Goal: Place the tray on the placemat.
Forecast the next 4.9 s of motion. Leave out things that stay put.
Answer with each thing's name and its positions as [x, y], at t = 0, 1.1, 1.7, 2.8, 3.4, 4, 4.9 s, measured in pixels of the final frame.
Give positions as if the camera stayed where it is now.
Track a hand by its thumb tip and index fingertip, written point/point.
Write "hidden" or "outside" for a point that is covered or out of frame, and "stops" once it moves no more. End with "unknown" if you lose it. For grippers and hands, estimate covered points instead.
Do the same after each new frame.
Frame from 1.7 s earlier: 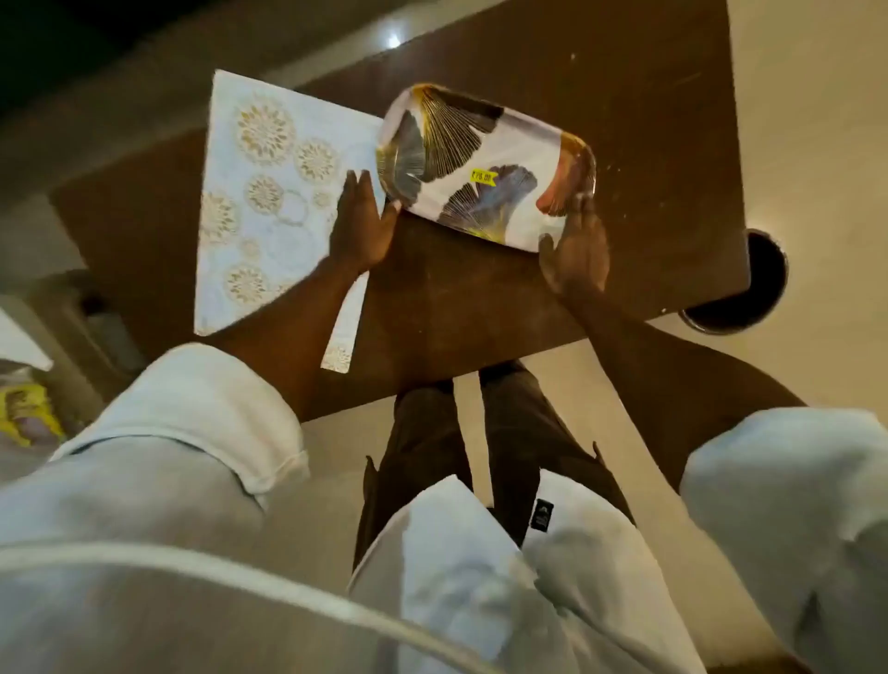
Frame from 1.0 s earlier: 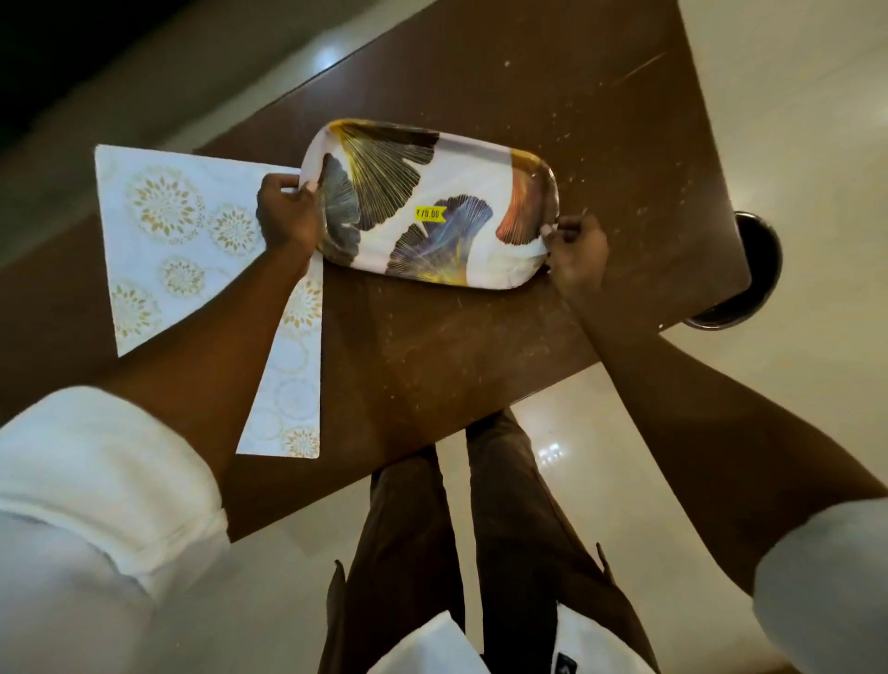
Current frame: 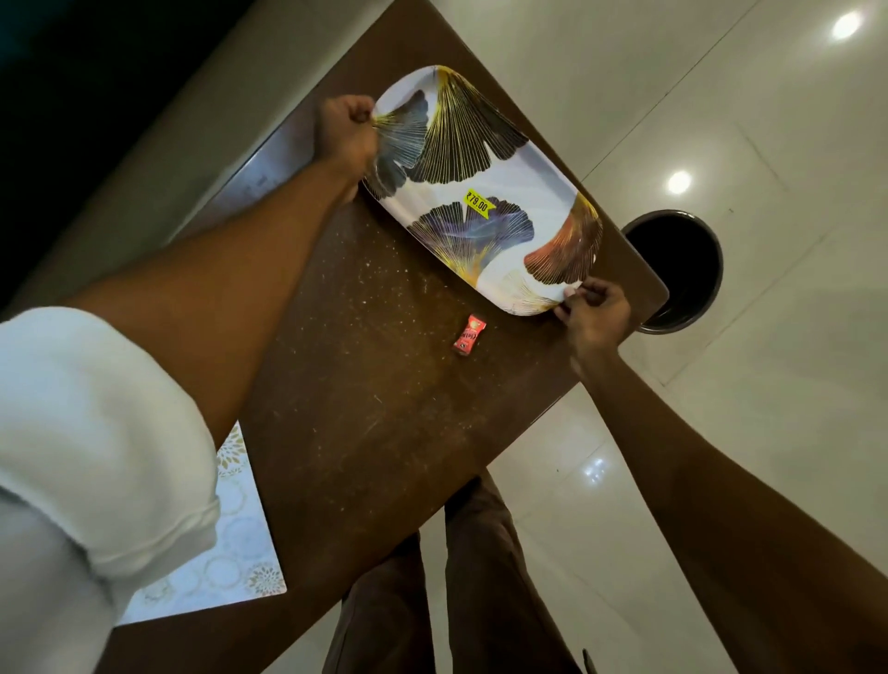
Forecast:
white and gold placemat: [215, 549] [215, 549] [215, 549] [87, 543] [108, 547] [183, 508] [223, 474]
small red candy wrapper: [469, 335] [469, 335] [512, 339] hidden hidden [538, 340] [538, 340]
left hand: [369, 150]/[389, 126] [409, 398]/[410, 377] [497, 375]/[499, 351] [207, 523]/[160, 586] [211, 543]/[115, 563] [245, 537]/[144, 528] [263, 523]/[165, 510]
right hand: [569, 290]/[583, 284] [501, 370]/[496, 349] [527, 356]/[526, 350] [178, 482]/[118, 413] [222, 508]/[202, 408] [295, 507]/[292, 412] [320, 485]/[312, 389]

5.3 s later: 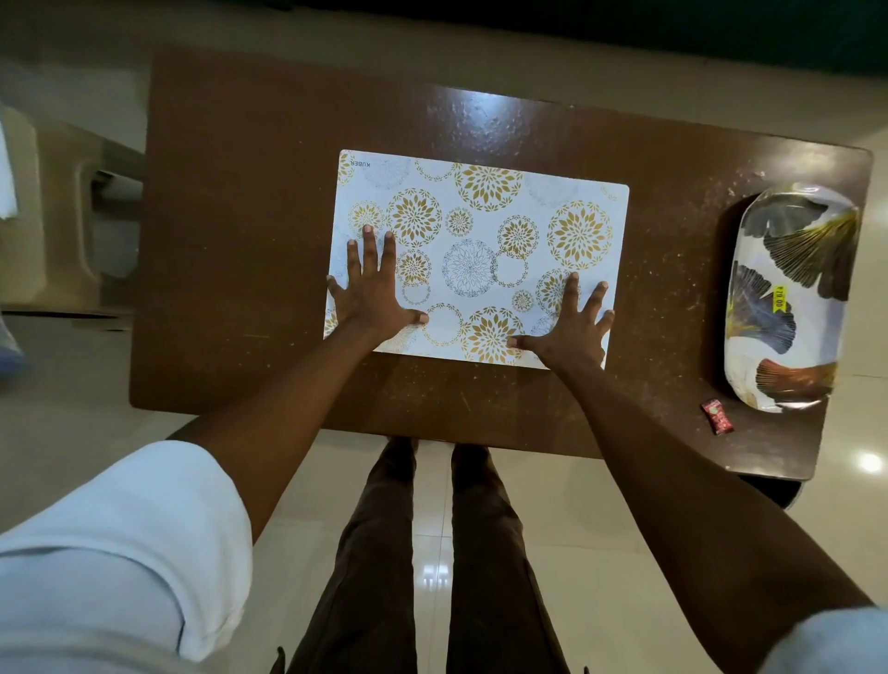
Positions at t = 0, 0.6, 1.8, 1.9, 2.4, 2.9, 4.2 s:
leaf-patterned tray: [790, 297] [790, 297] [804, 300] [799, 300] [789, 283] [630, 196] [489, 262]
left hand: [432, 320]/[387, 237] [438, 316]/[393, 232] [803, 233]/[819, 184] [804, 221]/[808, 186] [778, 167]/[761, 174] [513, 115]/[511, 120] [374, 243]/[370, 245]
right hand: [507, 338]/[575, 278] [517, 330]/[583, 274] [780, 401]/[775, 417] [779, 400]/[775, 412] [796, 398]/[798, 401] [701, 277]/[709, 269] [599, 279]/[601, 267]

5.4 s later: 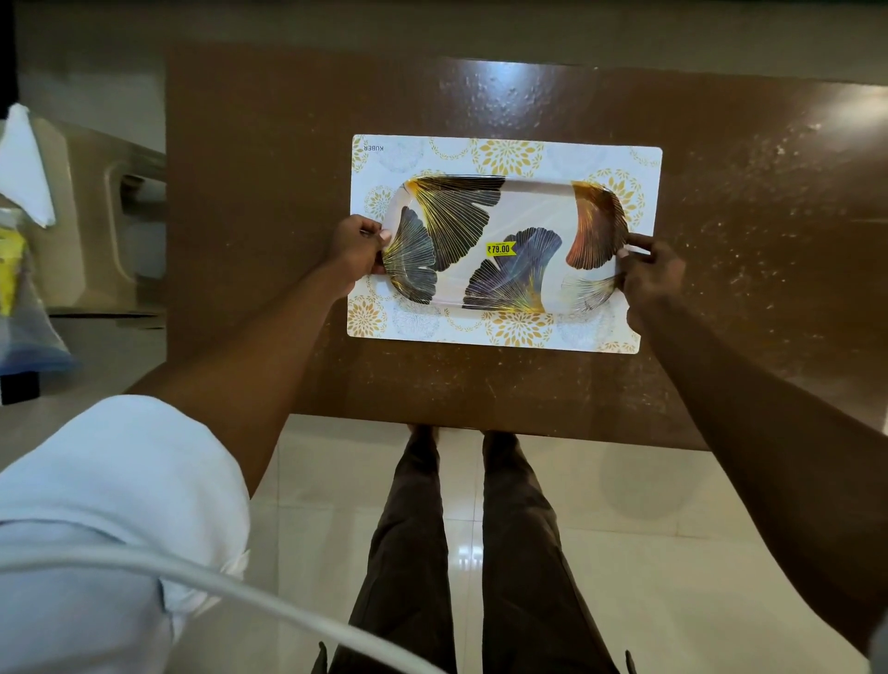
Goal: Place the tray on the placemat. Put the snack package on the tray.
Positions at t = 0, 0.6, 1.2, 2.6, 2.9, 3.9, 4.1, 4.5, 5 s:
leaf-patterned tray: [504, 245] [491, 244] [492, 249] [450, 258] stops
clear zip bag with blue seal: [25, 306] [25, 306] [25, 306] [25, 306] [25, 306] [25, 306] [25, 306] [25, 306] outside
left hand: [385, 235]/[381, 233] [362, 227]/[363, 246] [369, 258]/[367, 247] unknown
right hand: [622, 254]/[623, 241] [621, 234]/[640, 221] [599, 272]/[615, 266] outside unknown

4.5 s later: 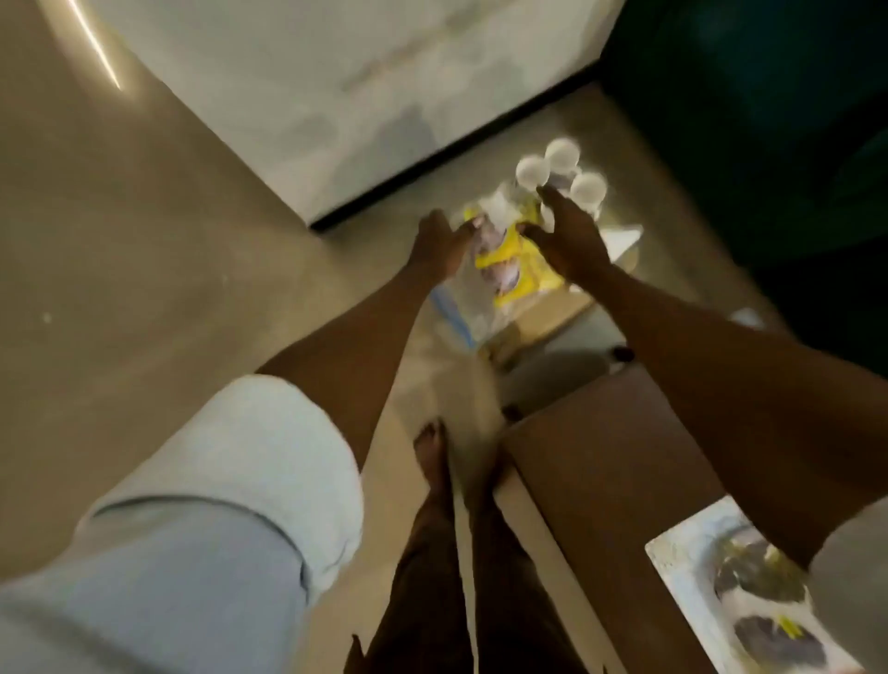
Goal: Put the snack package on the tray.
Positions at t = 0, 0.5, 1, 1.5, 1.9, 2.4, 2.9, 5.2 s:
clear zip bag with blue seal: [488, 271] [484, 246] [479, 240] [488, 210] [531, 144] hidden hidden hidden
yellow Zoff soya chunks packet: [522, 272] [522, 272] [522, 272] hidden hidden hidden hidden outside
left hand: [478, 228]/[443, 235] [448, 264]/[452, 293] [441, 261]/[446, 265] [487, 194]/[493, 189] [605, 22]/[590, 41] unknown
right hand: [519, 232]/[541, 199] [484, 281]/[496, 256] [476, 275]/[489, 250] [477, 239]/[476, 204] [575, 55]/[592, 36] unknown

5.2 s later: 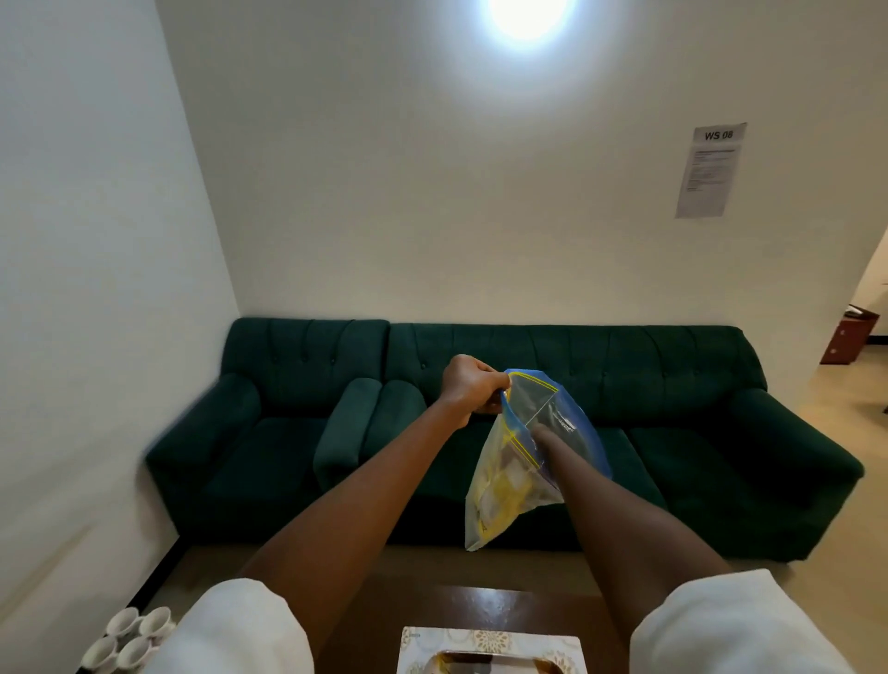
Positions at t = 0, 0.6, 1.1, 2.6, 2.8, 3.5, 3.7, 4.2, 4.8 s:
clear zip bag with blue seal: [524, 459] [526, 467] [488, 492] outside stops
yellow Zoff soya chunks packet: [505, 486] [524, 453] [520, 427] outside [436, 625] outside outside outside outside
yellow Zoff soya chunks packet: [499, 481] [520, 447] [510, 407] outside [450, 669] stops
left hand: [504, 391]/[500, 396] [488, 405]/[481, 414] [485, 418]/[481, 431] outside outside outside outside outside outside

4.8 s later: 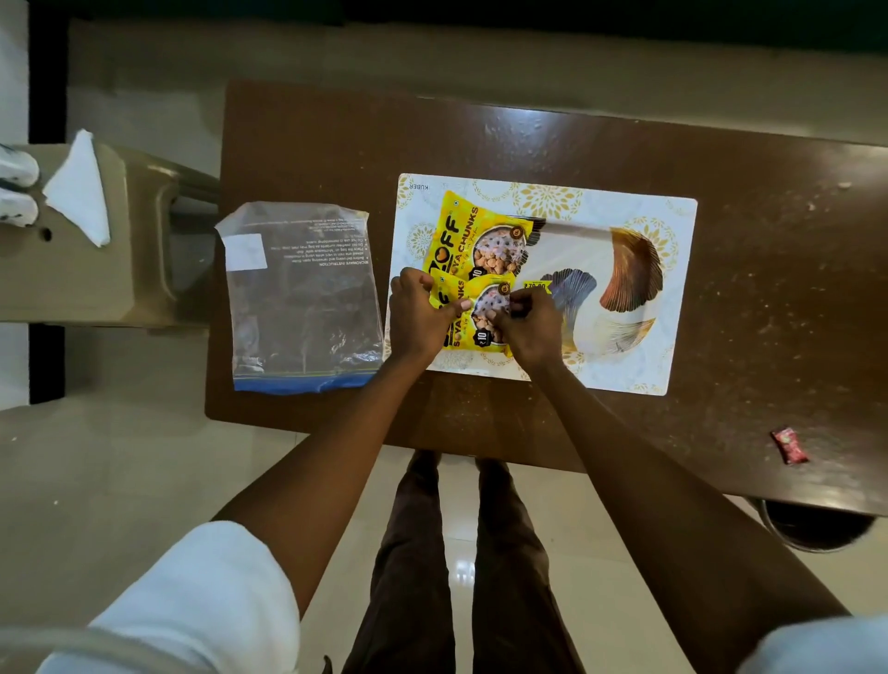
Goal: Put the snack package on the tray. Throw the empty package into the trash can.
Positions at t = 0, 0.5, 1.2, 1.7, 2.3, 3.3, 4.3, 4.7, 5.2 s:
clear zip bag with blue seal: [302, 299] [302, 299] [302, 299] [302, 299] [302, 299] [302, 299] [299, 292] [277, 273] [365, 8]
left hand: [471, 304]/[429, 286] [445, 228]/[434, 231] [439, 220]/[433, 226] [443, 297]/[431, 307] [432, 293]/[427, 301] [424, 259]/[418, 264] [227, 275]/[242, 298] [184, 262]/[198, 270] outside
right hand: [490, 312]/[514, 302] [509, 256]/[509, 259] [507, 231]/[531, 227] [516, 311]/[517, 322] [521, 302]/[522, 301] [527, 276]/[529, 283] [349, 270]/[360, 296] [339, 235]/[353, 258] outside

